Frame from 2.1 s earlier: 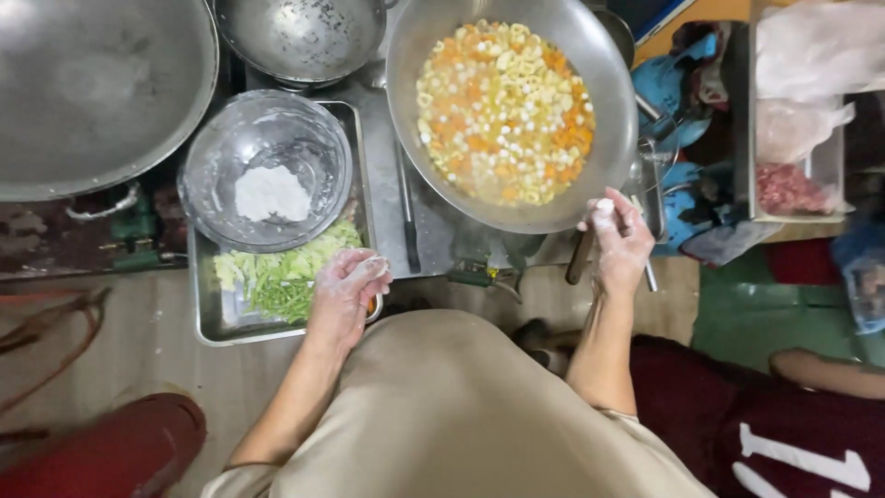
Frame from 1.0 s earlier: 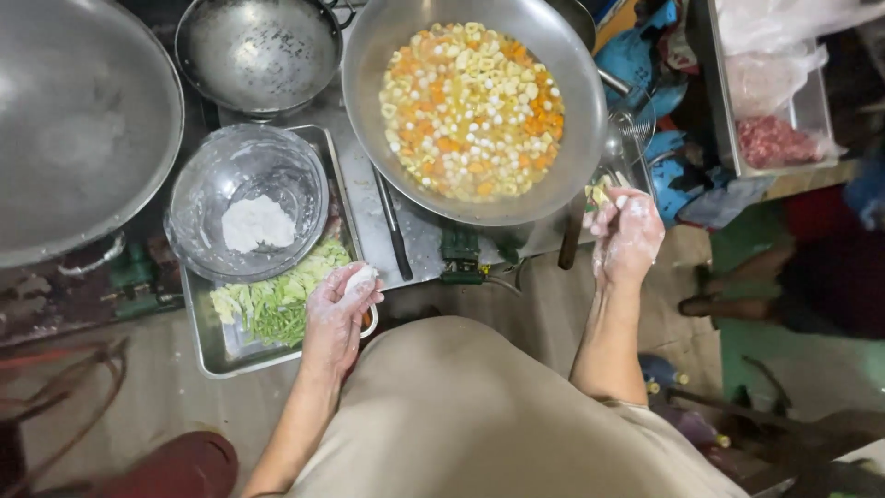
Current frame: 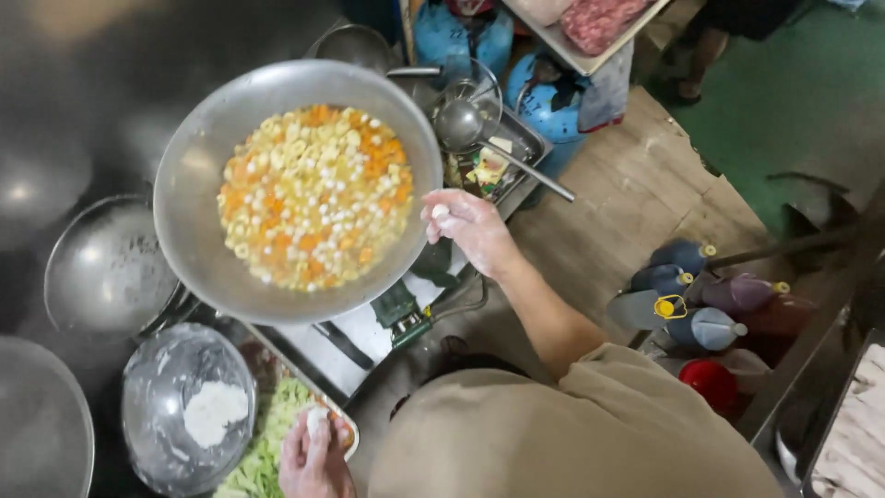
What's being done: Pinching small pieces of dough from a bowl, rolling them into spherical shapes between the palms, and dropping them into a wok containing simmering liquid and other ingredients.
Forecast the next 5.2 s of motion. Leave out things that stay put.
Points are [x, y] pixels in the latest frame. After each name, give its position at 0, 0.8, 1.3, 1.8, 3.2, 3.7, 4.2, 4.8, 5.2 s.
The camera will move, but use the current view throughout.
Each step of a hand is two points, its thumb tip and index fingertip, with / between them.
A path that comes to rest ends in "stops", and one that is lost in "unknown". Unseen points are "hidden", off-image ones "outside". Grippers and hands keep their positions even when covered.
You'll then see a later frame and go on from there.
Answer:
white dough lump: [318, 418] [302, 462] outside hidden hidden hidden [353, 388] [389, 433] [398, 429]
small white dough ball: [441, 212] [487, 224] hidden hidden hidden hidden hidden hidden hidden
small white dough ball: hidden hidden hidden hidden [539, 258] [569, 273] [600, 280] [623, 317] [598, 288]
left hand: [330, 419]/[321, 418] [294, 470]/[296, 452] outside [352, 483]/[345, 472] unknown
right hand: [437, 221]/[429, 204] [481, 225]/[475, 229] [323, 259]/[309, 219] outside/[336, 481] [536, 263]/[530, 246] [567, 271]/[564, 258] [587, 288]/[590, 278] [620, 322]/[603, 305] [598, 286]/[594, 277]

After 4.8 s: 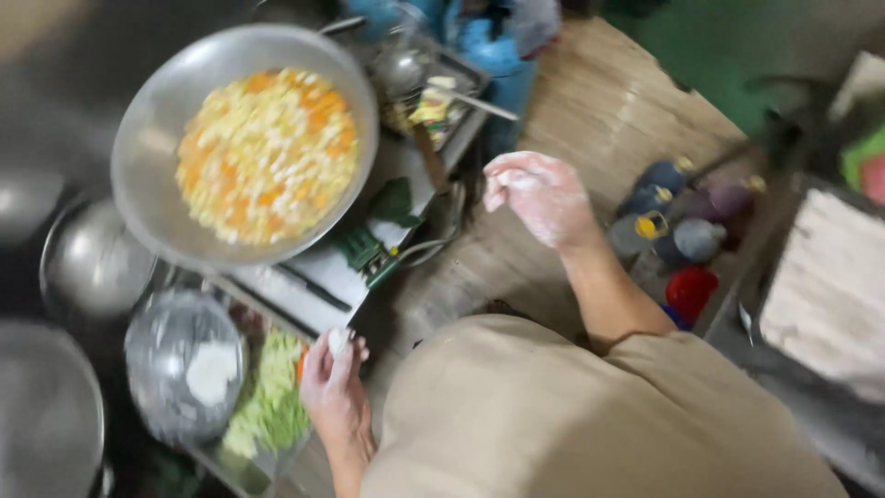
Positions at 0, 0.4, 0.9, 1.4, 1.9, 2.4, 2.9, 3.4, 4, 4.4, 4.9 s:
white dough lump: [339, 340] [348, 336] [343, 335] [344, 333] [342, 340] [335, 355] [351, 329] [369, 300] [350, 330] [350, 334] [350, 339]
small white dough ball: [509, 177] [505, 171] [499, 163] [496, 144] [469, 170] hidden hidden hidden hidden hidden hidden
small white dough ball: hidden hidden hidden hidden hidden hidden hidden hidden [420, 229] [429, 213] [464, 209]
left hand: [346, 345]/[331, 331] [358, 342]/[339, 328] [355, 338]/[336, 326] [353, 337]/[341, 322] [338, 349]/[336, 333] [334, 363]/[329, 344] [355, 341]/[348, 331] [373, 299]/[364, 294] [349, 330]/[340, 325] [343, 350]/[332, 343] [348, 344]/[342, 340]
right hand: [506, 182]/[491, 171] [504, 169]/[498, 160] [485, 172]/[494, 147] [494, 143]/[490, 134] [456, 168]/[470, 167] [298, 79]/[256, 39] [354, 352]/[340, 344] [373, 311]/[370, 294] [423, 232]/[419, 222] [431, 215]/[422, 204] [462, 215]/[458, 202]

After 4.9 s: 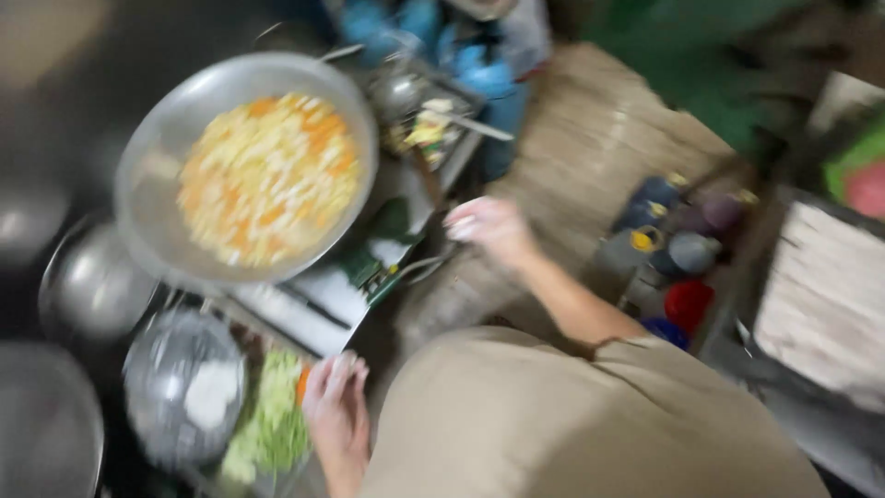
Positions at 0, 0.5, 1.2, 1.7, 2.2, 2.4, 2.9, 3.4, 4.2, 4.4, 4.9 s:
white dough lump: [347, 357] [347, 362] [346, 361] [343, 360] [341, 362] [342, 364] [336, 371] [327, 382] [332, 392] [349, 375] [359, 353]
small white dough ball: [458, 228] [482, 208] [470, 214] [466, 219] [459, 220] [465, 210] [444, 208] [453, 183] hidden hidden hidden
left hand: [345, 362]/[339, 358] [351, 360]/[343, 356] [351, 361]/[341, 356] [344, 360]/[337, 361] [342, 362]/[336, 363] [344, 363]/[337, 359] [341, 375]/[327, 366] [338, 386]/[319, 375] [332, 402]/[319, 395] [347, 384]/[335, 377] [367, 353]/[359, 347]
right hand: [456, 234]/[452, 221] [484, 210]/[470, 194] [470, 217]/[459, 201] [464, 218]/[463, 222] [464, 229]/[458, 220] [459, 225]/[456, 204] [444, 212]/[428, 197] [454, 181]/[443, 182] [328, 260]/[317, 237] [348, 397]/[322, 388] [361, 357]/[360, 350]

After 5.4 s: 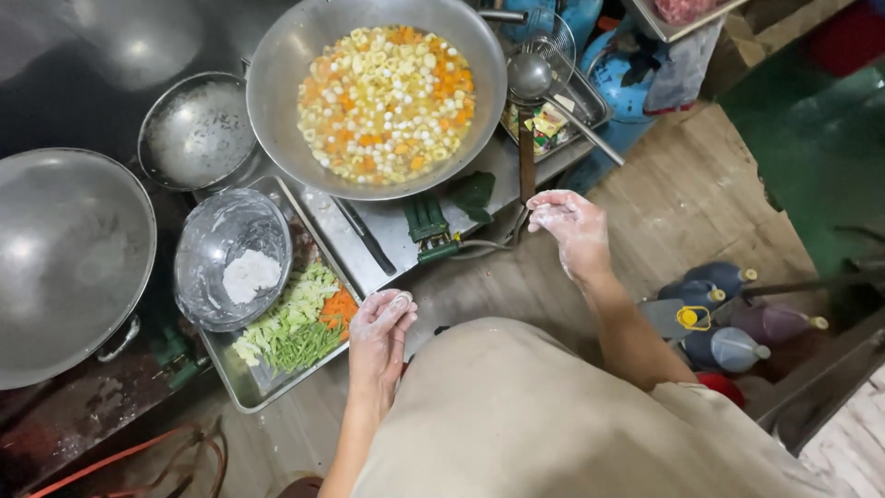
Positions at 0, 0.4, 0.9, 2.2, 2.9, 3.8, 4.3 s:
small white dough ball: [538, 210] [550, 224] [553, 214] [567, 210] [567, 216] [578, 215] [591, 195]
right hand: [539, 213]/[536, 198] [545, 232]/[546, 210] [550, 216]/[547, 204] [559, 219]/[565, 207] [564, 226]/[560, 208] [563, 220]/[574, 224] [580, 202]/[580, 187]

